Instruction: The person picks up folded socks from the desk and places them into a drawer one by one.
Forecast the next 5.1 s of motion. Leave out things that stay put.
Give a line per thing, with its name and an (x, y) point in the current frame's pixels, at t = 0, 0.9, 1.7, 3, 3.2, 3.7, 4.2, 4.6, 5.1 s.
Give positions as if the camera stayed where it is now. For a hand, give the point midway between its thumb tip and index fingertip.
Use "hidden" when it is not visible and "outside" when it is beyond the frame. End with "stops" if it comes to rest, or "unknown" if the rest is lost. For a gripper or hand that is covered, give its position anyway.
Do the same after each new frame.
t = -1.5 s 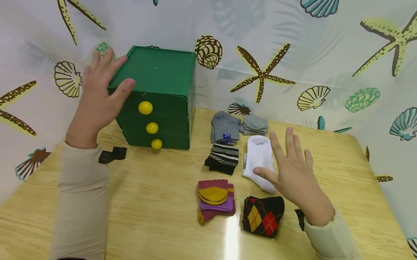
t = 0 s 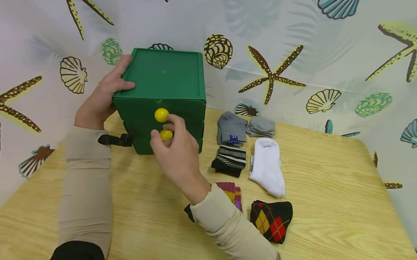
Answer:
green drawer with yellow knob: (160, 110) (160, 111) (157, 131) (154, 158) stops
right hand: (154, 124) (152, 117) (150, 138) (147, 170) (160, 173) (249, 157) (248, 159) (256, 156) (254, 155)

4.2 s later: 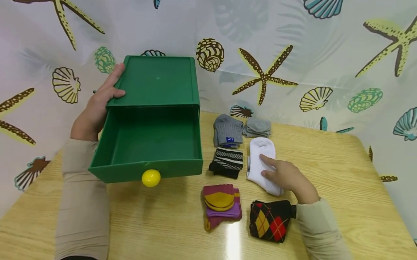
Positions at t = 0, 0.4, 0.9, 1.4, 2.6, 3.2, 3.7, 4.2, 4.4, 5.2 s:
white folded socks: (262, 165) (267, 164) (266, 164) (266, 156) (166, 133) (137, 136) (132, 137) (135, 136) stops
right hand: (245, 160) (253, 156) (250, 155) (250, 148) (164, 118) (139, 132) (136, 139) (159, 125) (198, 122) (245, 206)

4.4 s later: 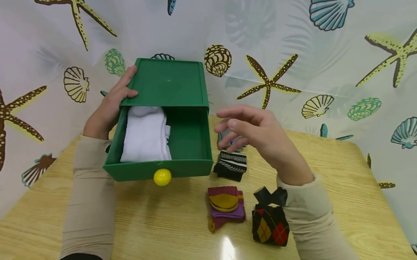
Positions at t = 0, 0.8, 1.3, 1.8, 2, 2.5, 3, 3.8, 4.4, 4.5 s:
black, red and yellow argyle socks: (270, 225) (268, 227) (265, 227) (269, 188) (263, 172) (224, 133) (191, 125) (182, 148) (188, 146) (188, 146)
right hand: (209, 123) (248, 207) (247, 209) (253, 171) (250, 158) (218, 117) (188, 107) (178, 139) (188, 147) (184, 164)

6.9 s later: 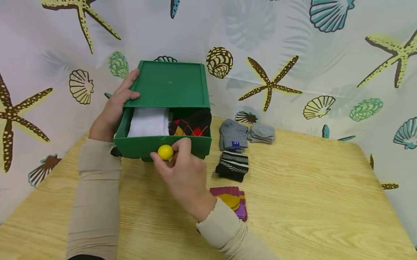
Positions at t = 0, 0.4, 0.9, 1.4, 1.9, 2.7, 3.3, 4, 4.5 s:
green drawer with yellow knob: (164, 143) (164, 142) (166, 138) (166, 138) (166, 138) (166, 137) (168, 125) (171, 117) (171, 117)
green drawer with yellow knob: hidden hidden hidden hidden hidden hidden (155, 140) (155, 140) (169, 137)
black, red and yellow argyle socks: (192, 125) (192, 125) (189, 118) (184, 116) (181, 119) (186, 116) (186, 116) hidden hidden
right hand: (156, 151) (159, 148) (166, 141) (166, 138) (166, 135) (156, 147) (160, 131) (162, 123) (164, 132)

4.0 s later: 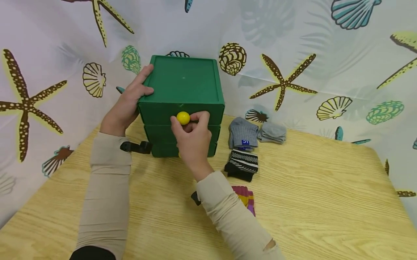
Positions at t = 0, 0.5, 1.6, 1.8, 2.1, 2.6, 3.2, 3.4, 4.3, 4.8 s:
green drawer with yellow knob: (172, 134) (182, 134) (183, 142) (184, 144) (183, 144) (184, 145) (184, 153) (184, 156) (183, 175) (182, 177)
right hand: (173, 120) (175, 129) (175, 143) (175, 145) (175, 145) (175, 146) (175, 155) (175, 158) (174, 178) (203, 176)

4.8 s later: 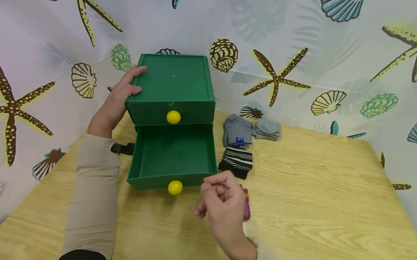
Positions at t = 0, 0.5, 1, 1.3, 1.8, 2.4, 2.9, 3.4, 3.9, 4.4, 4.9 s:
black and white striped socks: (237, 162) (237, 162) (235, 166) (246, 159) (226, 146) (172, 157) (164, 165) stops
maroon, purple and mustard socks: (246, 205) (246, 205) (246, 205) (246, 205) (246, 205) (246, 205) (246, 205) (246, 205) (246, 205) (229, 209) (248, 159)
right hand: (194, 176) (235, 149) (231, 158) (237, 146) (222, 130) (174, 137) (165, 151) (168, 146) (215, 173) (219, 190) (237, 146)

